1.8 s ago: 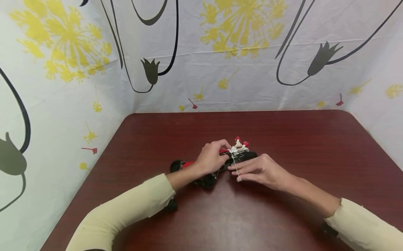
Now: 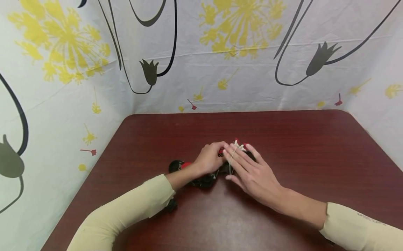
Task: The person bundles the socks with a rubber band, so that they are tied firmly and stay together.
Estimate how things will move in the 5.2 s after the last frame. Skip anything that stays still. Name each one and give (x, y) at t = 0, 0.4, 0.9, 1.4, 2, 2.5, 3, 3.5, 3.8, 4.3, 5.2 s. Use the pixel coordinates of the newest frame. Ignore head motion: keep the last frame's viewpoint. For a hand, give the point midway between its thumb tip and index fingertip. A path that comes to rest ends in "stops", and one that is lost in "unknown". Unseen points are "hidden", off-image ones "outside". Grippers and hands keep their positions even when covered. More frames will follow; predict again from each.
bundle of red Santa and black patterned socks: (214, 173) (215, 172) (214, 173) (215, 173) (217, 170) (215, 171) (214, 170) (212, 167) (212, 168) (213, 168) (220, 163)
thin pale rubber band: (230, 162) (236, 156) (236, 157) (237, 157) (242, 159) (240, 162) (237, 161) (235, 155) (240, 154) (245, 153) (239, 152)
left hand: (235, 154) (235, 155) (234, 156) (233, 154) (242, 145) (244, 154) (239, 148) (238, 144) (238, 146) (243, 154) (242, 157)
right hand: (230, 164) (238, 156) (239, 161) (245, 157) (247, 156) (243, 161) (241, 158) (242, 153) (245, 149) (243, 150) (241, 149)

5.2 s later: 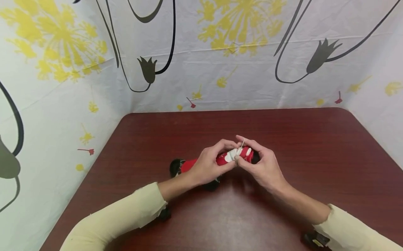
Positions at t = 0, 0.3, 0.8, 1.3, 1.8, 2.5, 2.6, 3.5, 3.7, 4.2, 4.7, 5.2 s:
bundle of red Santa and black patterned socks: (220, 162) (219, 162) (219, 161) (220, 161) (220, 162) (219, 168) (219, 168) (219, 169) (220, 170) (220, 170) (220, 173) (222, 164)
thin pale rubber band: (239, 151) (239, 152) (234, 158) (233, 158) (234, 159) (236, 158) (235, 157) (237, 162) (239, 164) (237, 161) (234, 159) (232, 160)
right hand: (241, 148) (242, 149) (239, 158) (242, 157) (250, 151) (255, 149) (253, 151) (244, 159) (246, 159) (247, 162) (248, 166) (248, 161)

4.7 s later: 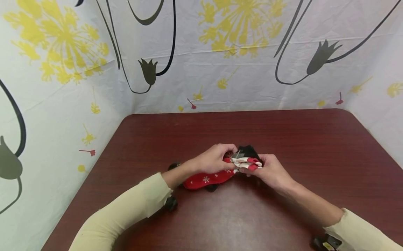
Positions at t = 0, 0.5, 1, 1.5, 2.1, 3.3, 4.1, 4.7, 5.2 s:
bundle of red Santa and black patterned socks: (220, 174) (221, 165) (222, 163) (223, 165) (221, 163) (219, 173) (223, 174) stops
thin pale rubber band: (234, 160) (232, 161) (232, 160) (231, 164) (230, 159) (227, 156) (239, 163) stops
left hand: (243, 163) (242, 161) (241, 160) (242, 163) (241, 161) (239, 166) (242, 159) (245, 155) (245, 160)

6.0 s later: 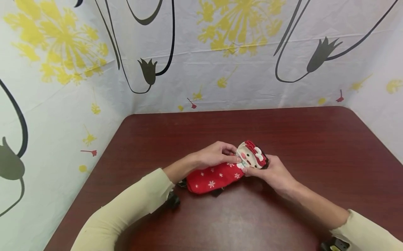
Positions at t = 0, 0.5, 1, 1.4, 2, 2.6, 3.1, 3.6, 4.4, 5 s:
bundle of red Santa and black patterned socks: (224, 174) (225, 174) (224, 176) (225, 175) (225, 173) (225, 173) (229, 165) (230, 158) stops
thin pale rubber band: (242, 163) (243, 163) (244, 166) (245, 171) (247, 168) (248, 168) (252, 164) (250, 157) stops
left hand: (247, 159) (248, 161) (246, 162) (236, 171) (224, 174) (209, 175) (205, 160) (204, 151) stops
right hand: (249, 166) (250, 167) (252, 156) (254, 157) (257, 155) (262, 153) (269, 152) (269, 148) stops

